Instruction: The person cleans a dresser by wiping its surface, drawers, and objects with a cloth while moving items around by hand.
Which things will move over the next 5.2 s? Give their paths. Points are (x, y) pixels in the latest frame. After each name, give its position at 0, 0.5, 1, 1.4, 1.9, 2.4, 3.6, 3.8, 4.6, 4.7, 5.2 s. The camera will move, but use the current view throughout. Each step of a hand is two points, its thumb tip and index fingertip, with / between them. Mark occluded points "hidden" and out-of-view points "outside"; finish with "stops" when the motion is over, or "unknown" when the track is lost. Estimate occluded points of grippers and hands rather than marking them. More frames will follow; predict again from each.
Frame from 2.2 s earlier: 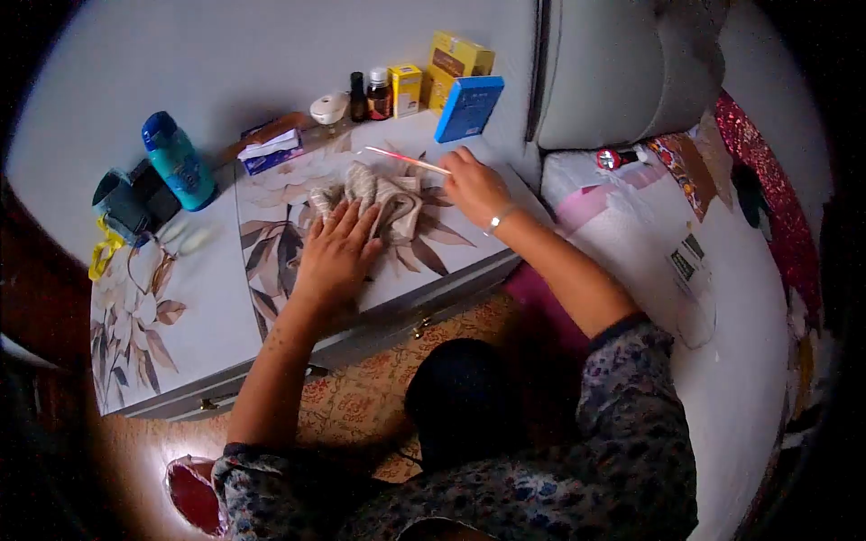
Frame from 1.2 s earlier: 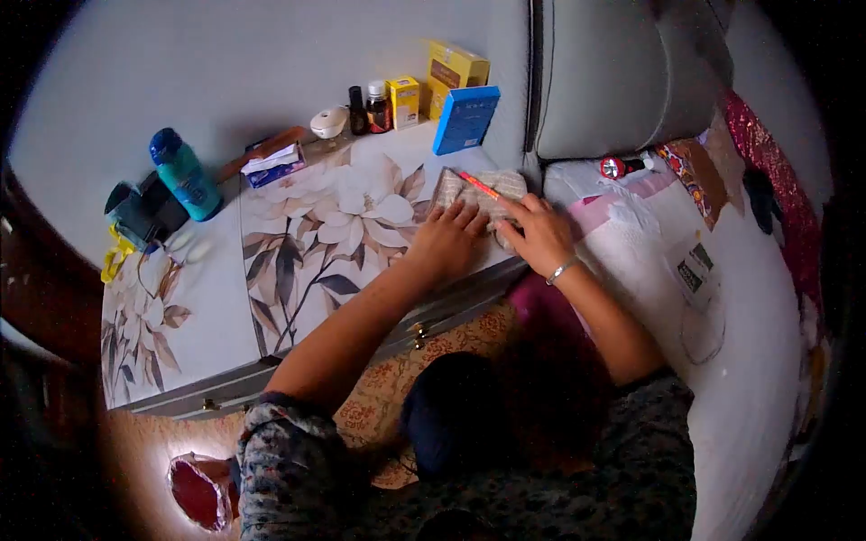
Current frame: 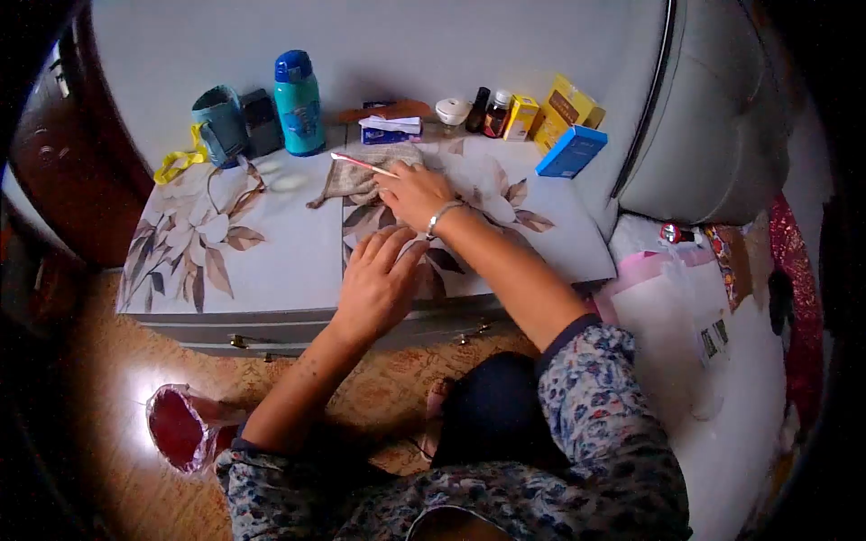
beige cleaning cloth: (368, 176) (386, 225) (410, 230) (407, 227) (410, 224) (409, 223) (422, 200) (527, 191) (524, 166) (515, 161) (497, 210)
wrapped red-tipped chopsticks: (376, 169) (389, 205) (597, 106) (574, 123) (566, 87) (547, 87) (327, 187) (381, 190) (416, 253) (412, 254) (417, 260)
flat blue box: (571, 151) (571, 151) (571, 154) (563, 150) (560, 130) (545, 124) stops
left hand: (417, 268)/(427, 243) (416, 260)/(410, 212) (422, 266)/(420, 221) (422, 266)/(416, 227) (421, 266)/(418, 227) (423, 265)/(418, 228) (351, 204)/(358, 212) (391, 211)/(392, 215) (414, 264)/(425, 243) (415, 264)/(426, 243) (419, 268)/(424, 253)
right hand: (386, 196)/(381, 183) (426, 245)/(428, 236) (602, 147)/(611, 114) (586, 147)/(585, 129) (579, 104)/(584, 94) (562, 106)/(561, 103) (418, 234)/(400, 210) (516, 211)/(504, 189) (506, 184)/(501, 166) (487, 165)/(487, 152) (472, 228)/(461, 192)

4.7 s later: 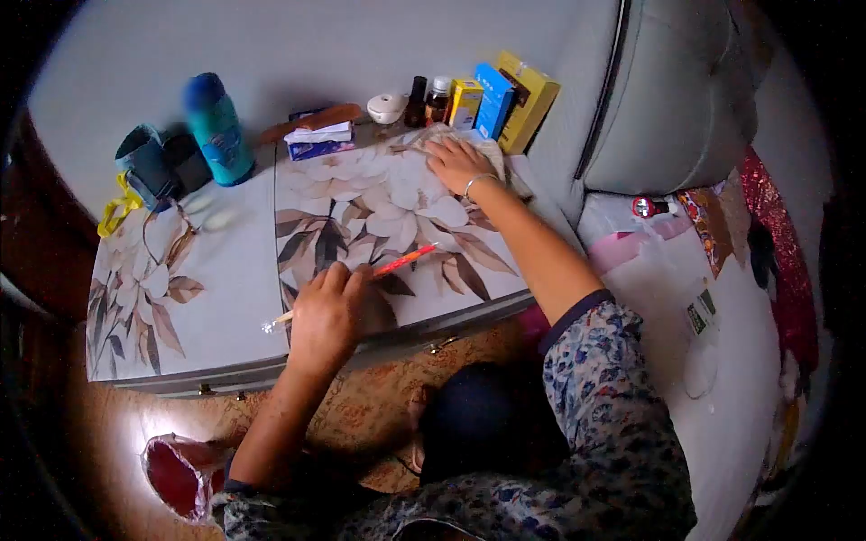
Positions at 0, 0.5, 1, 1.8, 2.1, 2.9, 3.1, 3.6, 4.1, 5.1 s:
beige cleaning cloth: (463, 153) (444, 216) (537, 272) (482, 187) (331, 264) (279, 352) (254, 357) (158, 378) (168, 365) (390, 354)
wrapped red-tipped chopsticks: (352, 285) (358, 293) (368, 308) (309, 345) (308, 347) (315, 452) (323, 464) (295, 469) (298, 462) (342, 446)
left hand: (357, 297)/(366, 271) (361, 301)/(364, 284) (372, 317)/(369, 305) (317, 344)/(322, 321) (317, 347)/(319, 328) (316, 452)/(317, 442) (324, 472)/(323, 456) (301, 482)/(296, 480) (297, 477)/(297, 469) (332, 455)/(335, 445)
right hand: (432, 162)/(431, 147) (419, 241)/(401, 202) (502, 276)/(498, 261) (454, 174)/(460, 157) (307, 270)/(290, 237) (278, 359)/(237, 326) (269, 365)/(214, 347) (140, 377)/(116, 361) (171, 401)/(151, 395) (384, 386)/(377, 381)

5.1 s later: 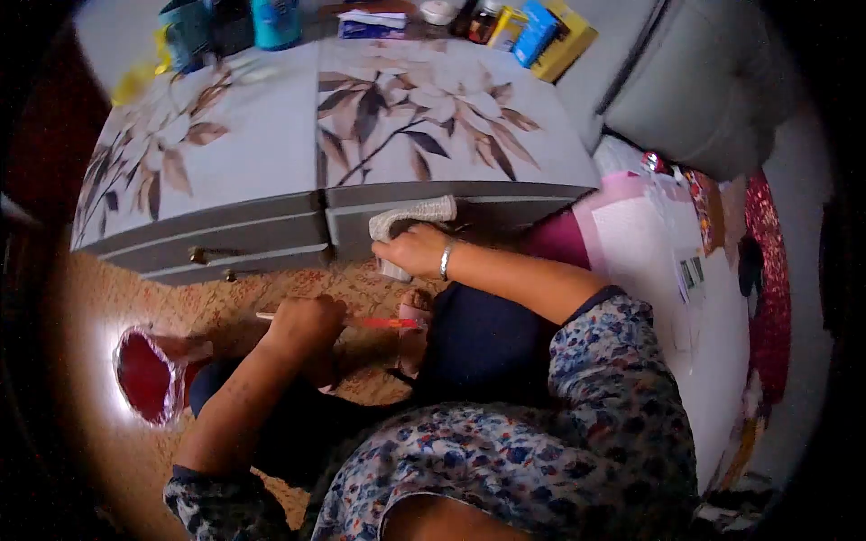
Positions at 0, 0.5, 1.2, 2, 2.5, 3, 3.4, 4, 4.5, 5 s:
beige cleaning cloth: (406, 227) (428, 209) (513, 215) (453, 258) (446, 225) (290, 247) (170, 295) (204, 293) (291, 251) (417, 262)
wrapped red-tipped chopsticks: (341, 321) (380, 303) (377, 316) (368, 325) (373, 338) (368, 353) (343, 351) (335, 351) (365, 313) (404, 271)
left hand: (329, 330)/(334, 319) (369, 311)/(371, 303) (368, 320)/(367, 310) (367, 345)/(362, 322) (360, 347)/(360, 337) (367, 375)/(367, 366) (348, 368)/(349, 361) (335, 382)/(339, 367) (358, 303)/(368, 281) (417, 260)/(421, 225)
right hand: (394, 260)/(387, 255) (434, 224)/(407, 217) (517, 229)/(511, 210) (465, 262)/(455, 245) (442, 231)/(440, 219) (280, 262)/(273, 255) (175, 308)/(154, 303) (213, 322)/(213, 322) (308, 236)/(289, 224) (532, 230)/(529, 210)

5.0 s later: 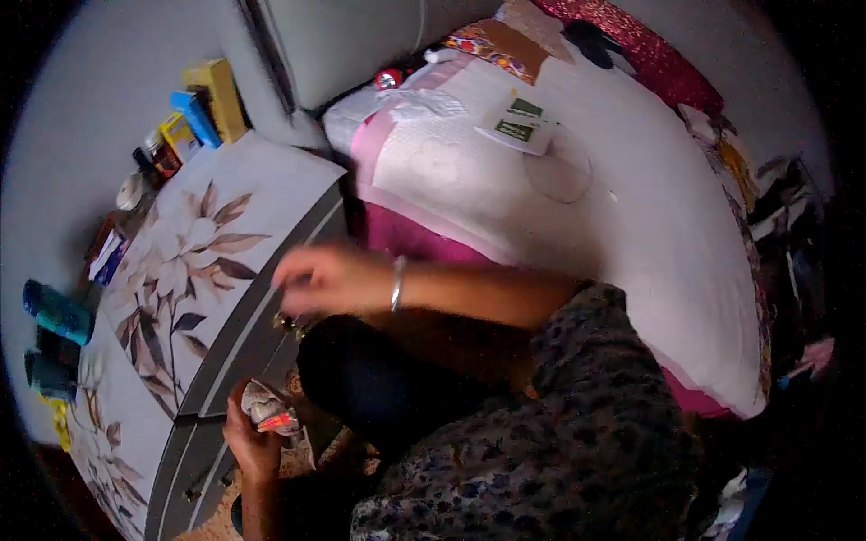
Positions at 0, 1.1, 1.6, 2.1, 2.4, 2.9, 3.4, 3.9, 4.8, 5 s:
beige cleaning cloth: (271, 408) (289, 405) (303, 418) (291, 431) (293, 432) (302, 418) (258, 427) (141, 456) (129, 413) (131, 409)
wrapped red-tipped chopsticks: (268, 425) (285, 420) (303, 419) (299, 438) (288, 443) (294, 429) (266, 436) (166, 469) (141, 408) (144, 412)
green and white notebook: (517, 123) (511, 104) (434, 77) (158, 291) (149, 302) stops
white charger with cable: (558, 166) (558, 166) (558, 166) (558, 166) (558, 166) (570, 135) (557, 107) (191, 94) (168, 139) (189, 200)
left hand: (270, 406)/(243, 381) (286, 419)/(263, 385) (295, 430)/(263, 387) (292, 448)/(263, 406) (279, 448)/(259, 403) (287, 432)/(268, 394) (255, 445)/(223, 409) (146, 459)/(103, 442) (118, 414)/(95, 388) (121, 414)/(98, 391)
right hand: (288, 309)/(279, 288) (538, 113)/(537, 117) (500, 87)/(494, 85) (172, 256)/(178, 254) (216, 250)/(217, 218) (548, 139)/(568, 117) (558, 117)/(561, 101) (253, 82)/(241, 51) (183, 137)/(172, 123) (198, 215)/(185, 197)

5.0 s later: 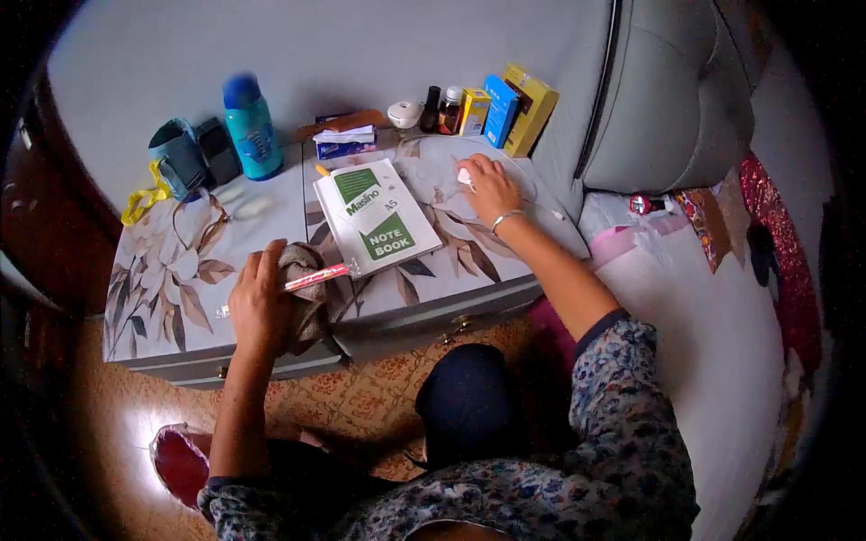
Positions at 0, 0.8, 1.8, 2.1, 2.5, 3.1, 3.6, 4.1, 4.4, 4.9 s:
beige cleaning cloth: (303, 287) (345, 303) (297, 298) (296, 296) (396, 325) (395, 299) (254, 297) (258, 288) (256, 288) (255, 300)
wrapped red-tipped chopsticks: (288, 287) (314, 298) (449, 184) stops
green and white notebook: (376, 216) (376, 216) (380, 194) (394, 194) stops
left hand: (283, 280)/(279, 246) (336, 296)/(334, 251) (293, 299)/(267, 262) (288, 294)/(270, 260) (399, 334)/(384, 279) (357, 365)/(360, 339) (243, 340)/(237, 336) (268, 336)/(242, 303) (271, 334)/(247, 301) (257, 326)/(229, 292)
right hand: (463, 191)/(462, 168) (366, 312)/(357, 298) (369, 248)/(348, 228) (377, 270)/(363, 238) (418, 328)/(412, 293) (424, 311)/(400, 297) (255, 314)/(230, 298) (255, 330)/(232, 293) (255, 327)/(238, 289) (267, 330)/(242, 301)

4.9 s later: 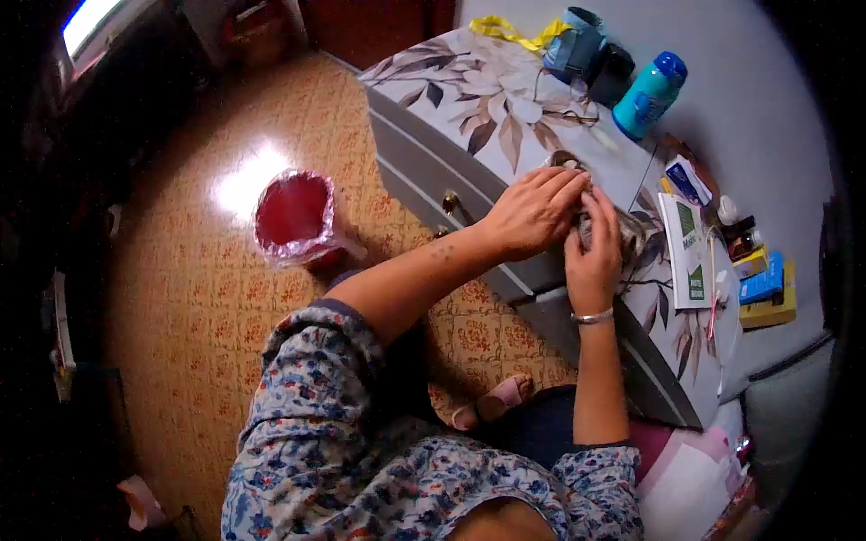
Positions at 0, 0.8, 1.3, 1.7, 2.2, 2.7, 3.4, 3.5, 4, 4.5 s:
beige cleaning cloth: (595, 206) (591, 217) (595, 222) (596, 221) (594, 221) (603, 212) (539, 178) (512, 152) (539, 172) (646, 237)
left hand: (572, 220)/(585, 176) (568, 218)/(583, 179) (569, 217)/(587, 181) (569, 215)/(585, 179) (568, 209)/(584, 180) (572, 216)/(586, 184) (353, 124)/(409, 116) (321, 132)/(374, 114) (453, 163)/(458, 142) (568, 202)/(585, 191)
right hand: (573, 230)/(587, 194) (405, 300)/(396, 263) (403, 307)/(394, 282) (411, 290)/(412, 262) (460, 270)/(467, 242) (563, 192)/(571, 162) (507, 196)/(481, 163) (466, 164)/(445, 134) (485, 181)/(464, 154) (639, 244)/(659, 210)

